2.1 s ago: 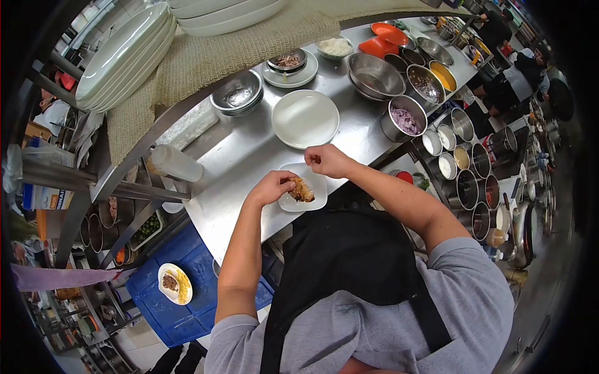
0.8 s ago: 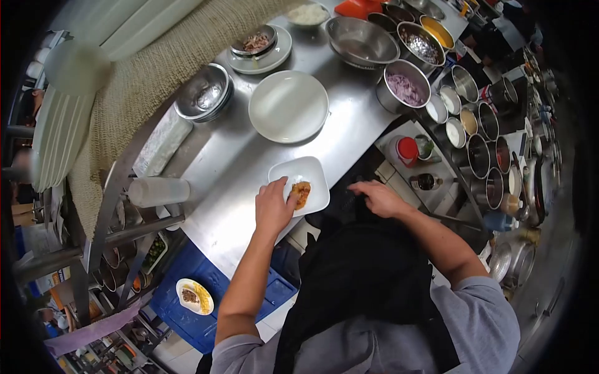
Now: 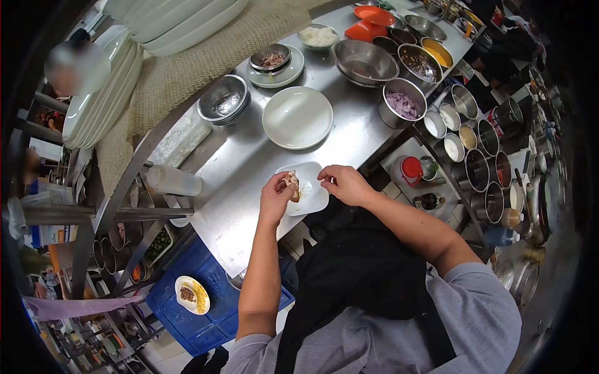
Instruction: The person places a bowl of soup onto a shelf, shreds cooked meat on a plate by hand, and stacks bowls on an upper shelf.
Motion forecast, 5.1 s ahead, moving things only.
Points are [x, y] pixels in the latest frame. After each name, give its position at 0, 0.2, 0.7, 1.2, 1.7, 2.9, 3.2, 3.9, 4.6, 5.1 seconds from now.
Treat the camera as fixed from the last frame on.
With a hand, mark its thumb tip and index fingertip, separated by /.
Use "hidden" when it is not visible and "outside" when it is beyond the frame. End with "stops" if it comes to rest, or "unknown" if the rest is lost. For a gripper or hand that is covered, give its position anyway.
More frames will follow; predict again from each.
piece of cooked meat: [293, 186] [291, 181] [299, 182] [304, 193] [304, 188] [298, 186] [300, 178] [320, 184] [371, 161] hidden
small square white bowl: [303, 189] [303, 189] [303, 189] [303, 189] [303, 189] [303, 189] [303, 189] [311, 192] [371, 166] hidden
left hand: [295, 187]/[291, 176] [284, 183]/[286, 166] [291, 181]/[296, 162] [302, 186]/[307, 174] [307, 190]/[305, 172] [302, 191]/[298, 179] [279, 185]/[271, 179] [308, 202]/[305, 207] [367, 172]/[366, 181] [378, 161]/[380, 171]
right hand: [324, 184]/[322, 179] [314, 174]/[310, 167] [310, 179]/[305, 170] [309, 180]/[305, 174] [311, 178]/[311, 176] [336, 176]/[332, 166] [370, 202]/[368, 191] [422, 247]/[423, 239] [429, 280]/[430, 276] [421, 292]/[421, 291]

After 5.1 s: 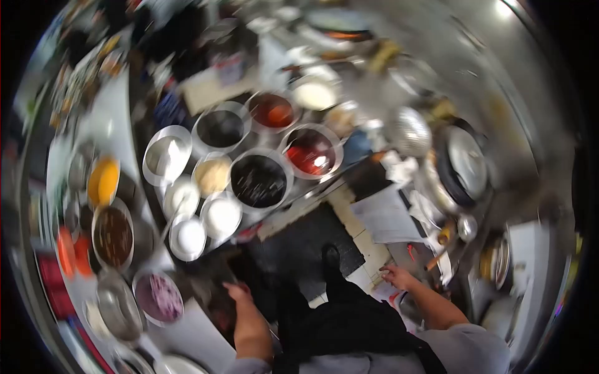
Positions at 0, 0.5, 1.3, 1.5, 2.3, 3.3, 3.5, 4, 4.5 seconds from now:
steel ladle with wooden handle: [450, 244] [450, 244] [463, 252] [491, 212] [435, 84] [405, 82] [404, 79] [429, 113] [489, 150]
left hand: [226, 281]/[236, 280] [355, 203]/[350, 215] [444, 121]/[434, 131] [433, 83]/[429, 92] [405, 88]/[403, 87] [414, 79]/[411, 79] [416, 73]/[413, 73] [404, 103]/[395, 97] [412, 144]/[413, 133]
right hand: [383, 278]/[382, 271] [443, 279]/[434, 277] [441, 276]/[441, 275] [466, 243]/[466, 244] [442, 88]/[439, 89] [399, 88]/[399, 91] [414, 80]/[412, 83] [434, 142]/[433, 129] [490, 194]/[493, 179]

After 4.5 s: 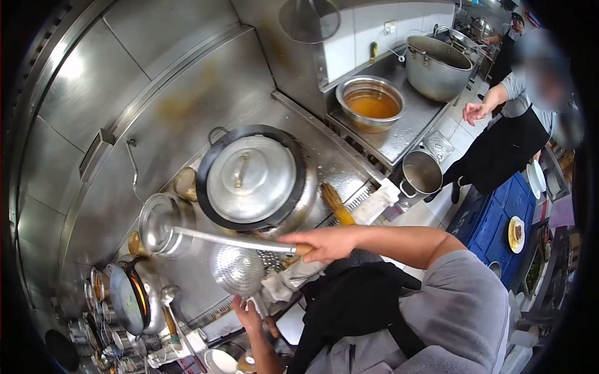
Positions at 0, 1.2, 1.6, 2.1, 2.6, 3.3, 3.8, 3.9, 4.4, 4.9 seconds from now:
steel ladle with wooden handle: [234, 242] [448, 158] [468, 141] [445, 45] stops
white towel: hidden [320, 271] [325, 274] [331, 276] [336, 287] [333, 280] [326, 281] [332, 274] [330, 282] [346, 281]
left hand: [249, 302]/[235, 295] [301, 289]/[298, 293] [336, 290]/[331, 288] [336, 293]/[334, 294] [356, 324]/[354, 326] [337, 299]/[335, 292] [324, 275]/[317, 270] [320, 271]/[322, 263] [333, 270]/[340, 264] [343, 292]/[336, 291]
right hand: [304, 261]/[278, 239] [493, 192]/[492, 188] [506, 189]/[506, 182] [505, 167]/[508, 154] [368, 294]/[360, 293] [340, 303]/[347, 300] [316, 266]/[312, 269] [320, 264]/[316, 262] [339, 291]/[332, 283] [381, 300]/[370, 298]

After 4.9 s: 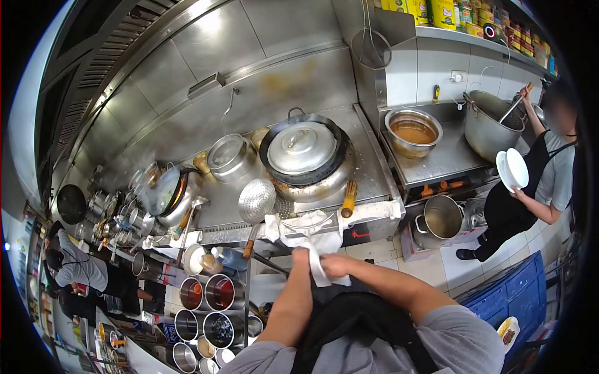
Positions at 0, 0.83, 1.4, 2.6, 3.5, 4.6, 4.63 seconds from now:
white towel: [322, 254] [316, 243] stops
left hand: [311, 255]/[308, 253] [282, 315]/[282, 312] [289, 351]/[296, 343] [259, 329]/[265, 323] [280, 306]/[299, 291] [316, 288]/[316, 278] [321, 290]/[321, 280]
right hand: [328, 270]/[322, 263] [414, 301]/[412, 298] [431, 310]/[430, 309] [404, 317]/[393, 300] [437, 292]/[440, 296] [407, 267]/[406, 268] [404, 268]/[403, 269]

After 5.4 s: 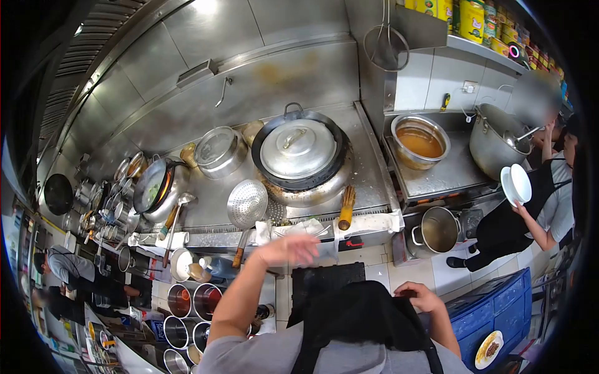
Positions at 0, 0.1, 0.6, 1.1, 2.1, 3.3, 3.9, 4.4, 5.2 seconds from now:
left hand: [299, 260]/[318, 242] [289, 204]/[293, 194] [286, 153]/[285, 151] [354, 193]/[353, 192] outside outside outside outside outside
right hand: [402, 297]/[399, 292] [405, 288]/[405, 283] [396, 327]/[396, 327] [371, 327]/[377, 329] outside outside outside outside outside

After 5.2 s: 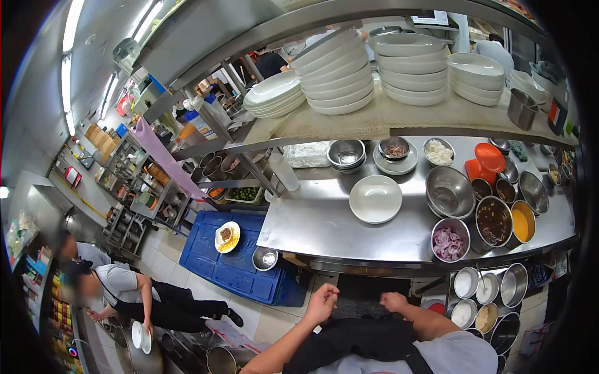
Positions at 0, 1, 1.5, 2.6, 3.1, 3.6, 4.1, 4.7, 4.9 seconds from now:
left hand: [336, 296]/[337, 292] [282, 271]/[284, 266] [291, 277]/[290, 279] [299, 335]/[297, 331] [287, 336]/[290, 334] [270, 360]/[272, 360] [267, 361]/[268, 360] [278, 360]/[278, 358] [274, 355]/[274, 353]
right hand: [382, 303]/[386, 302] [396, 320]/[395, 318] [390, 312]/[394, 312] [390, 293]/[388, 294] [392, 315]/[389, 315] [390, 334]/[388, 333] [372, 323]/[372, 324] [394, 333]/[393, 334] [394, 333]/[392, 332]

